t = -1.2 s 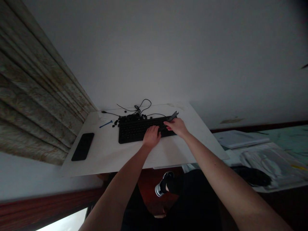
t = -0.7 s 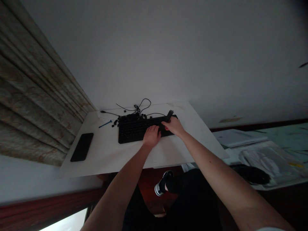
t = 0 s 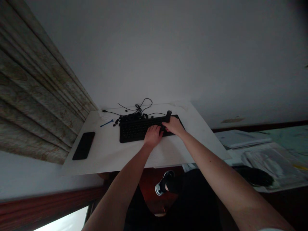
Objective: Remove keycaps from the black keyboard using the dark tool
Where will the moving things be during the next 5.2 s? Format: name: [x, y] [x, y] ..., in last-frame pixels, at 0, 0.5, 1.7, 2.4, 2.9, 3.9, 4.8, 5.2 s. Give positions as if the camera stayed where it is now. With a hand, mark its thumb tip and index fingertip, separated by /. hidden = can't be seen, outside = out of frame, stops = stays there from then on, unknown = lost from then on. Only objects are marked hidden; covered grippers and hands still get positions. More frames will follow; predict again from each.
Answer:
dark keycap puller tool: [167, 118] [169, 120] [171, 119] [168, 121] [175, 111] [200, 125] stops
left hand: [162, 132]/[161, 128] [163, 133]/[161, 129] [163, 131]/[162, 129] [163, 130]/[161, 129] [161, 129]/[161, 126] [145, 118]/[147, 116] [116, 122]/[116, 121] [115, 122]/[116, 120]
right hand: [163, 124]/[164, 124] [162, 125]/[163, 124] [162, 124]/[164, 124] [162, 125]/[163, 124] [167, 115]/[170, 115] [190, 123]/[189, 127] stops

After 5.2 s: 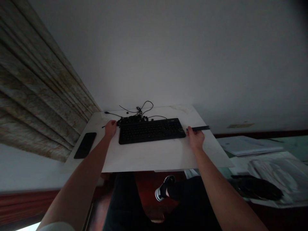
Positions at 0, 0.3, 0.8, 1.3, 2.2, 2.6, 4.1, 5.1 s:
dark keycap puller tool: [199, 128] [199, 129] [198, 129] [199, 128] [199, 128] [199, 128] [201, 129] [148, 129]
long black keycap: hidden hidden hidden hidden hidden hidden [116, 127] [137, 133]
left hand: [116, 123]/[117, 122] [115, 125]/[119, 122] [156, 133]/[160, 130] [114, 128]/[113, 125] [114, 127]/[114, 128] [114, 128]/[114, 128] [116, 129]/[117, 127] [137, 135]/[139, 131]
right hand: [189, 127]/[188, 130] [188, 127]/[188, 130] [189, 127]/[188, 130] [188, 127]/[188, 130] [188, 127]/[188, 131] [188, 127]/[188, 131] [191, 128]/[191, 130] [139, 132]/[140, 133]

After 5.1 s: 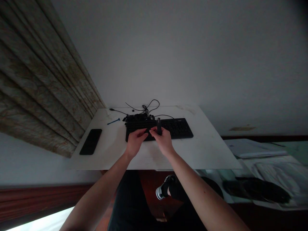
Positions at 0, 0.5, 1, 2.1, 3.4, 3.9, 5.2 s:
dark keycap puller tool: [159, 127] [157, 130] [172, 127] [174, 132] [167, 128] stops
long black keycap: [147, 131] [148, 131] [148, 131] [150, 131] [153, 132] [154, 132] [156, 134]
left hand: [148, 133]/[149, 129] [148, 134]/[149, 130] [149, 134]/[149, 130] [152, 135]/[150, 129] [153, 137]/[154, 131] stops
right hand: [150, 130]/[151, 131] [150, 132]/[150, 132] [164, 124]/[160, 131] [161, 130]/[160, 129] [156, 131]/[154, 134] [156, 131]/[155, 134] [157, 132]/[156, 135]

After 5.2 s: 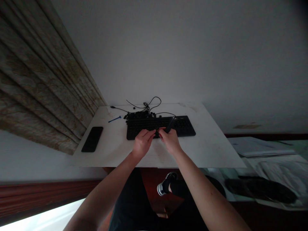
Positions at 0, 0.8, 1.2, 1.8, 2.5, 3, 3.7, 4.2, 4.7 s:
dark keycap puller tool: [170, 126] [171, 128] [161, 141] [163, 140] [169, 138] [167, 141] [171, 145] [172, 126] [169, 123]
long black keycap: [156, 132] [133, 126] [123, 124] [122, 126] stops
left hand: [154, 135]/[156, 131] [148, 134]/[149, 130] [125, 124]/[125, 122] [119, 126]/[119, 125] [160, 146]/[161, 144] [160, 144]/[161, 145] [167, 149]/[163, 147] [166, 132]/[168, 133] [165, 128]/[167, 129]
right hand: [158, 130]/[157, 133] [167, 132]/[167, 134] [161, 144]/[163, 143] [164, 144]/[164, 143] [168, 145]/[167, 145] [167, 147]/[166, 147] [170, 147]/[167, 146] [171, 132]/[171, 133] [171, 127]/[171, 130]

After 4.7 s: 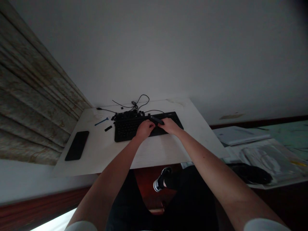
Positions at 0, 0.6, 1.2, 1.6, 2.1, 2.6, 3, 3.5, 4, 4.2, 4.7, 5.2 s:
dark keycap puller tool: [157, 121] [157, 121] [157, 121] [156, 121] [157, 122] [157, 123] [163, 121] [187, 113] [175, 115] [173, 115] [169, 115] [170, 118]
left hand: [153, 126]/[155, 127] [153, 126]/[156, 128] [153, 126]/[155, 127] [154, 126]/[155, 127] [154, 126]/[154, 127] [155, 128]/[155, 128] [151, 126]/[154, 127] [154, 130]/[155, 128] [162, 131]/[159, 125] [162, 130]/[161, 125] [163, 128]/[163, 127] [165, 127]/[164, 127]
right hand: [159, 125]/[159, 127] [160, 125]/[160, 126] [160, 125]/[160, 126] [159, 126]/[160, 127] [160, 126]/[159, 127] [160, 127]/[160, 129] [161, 123]/[161, 124] [182, 111]/[179, 118] [167, 120]/[168, 120] [166, 120]/[167, 120] [164, 122]/[164, 121] [163, 123]/[165, 122]

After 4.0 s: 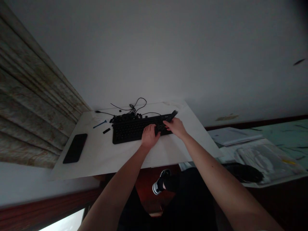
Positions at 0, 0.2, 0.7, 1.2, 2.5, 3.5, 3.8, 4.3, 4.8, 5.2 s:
dark keycap puller tool: [171, 117] [170, 117] [165, 118] [167, 120] [178, 113] [196, 123] [195, 123] [195, 123] [195, 122] [174, 114]
left hand: [159, 133]/[157, 127] [159, 132]/[158, 127] [160, 130]/[160, 128] [162, 129]/[161, 128] [160, 129]/[161, 128] [117, 118]/[118, 119] [115, 121]/[115, 121] [152, 125]/[155, 124] [166, 129]/[166, 124] [165, 130]/[166, 123]
right hand: [163, 122]/[165, 122] [162, 122]/[164, 122] [160, 124]/[161, 123] [160, 125]/[161, 124] [169, 116]/[171, 115] [186, 122]/[185, 126] [186, 121]/[185, 125] [186, 122]/[185, 126] [185, 120]/[185, 124] [169, 120]/[170, 121]

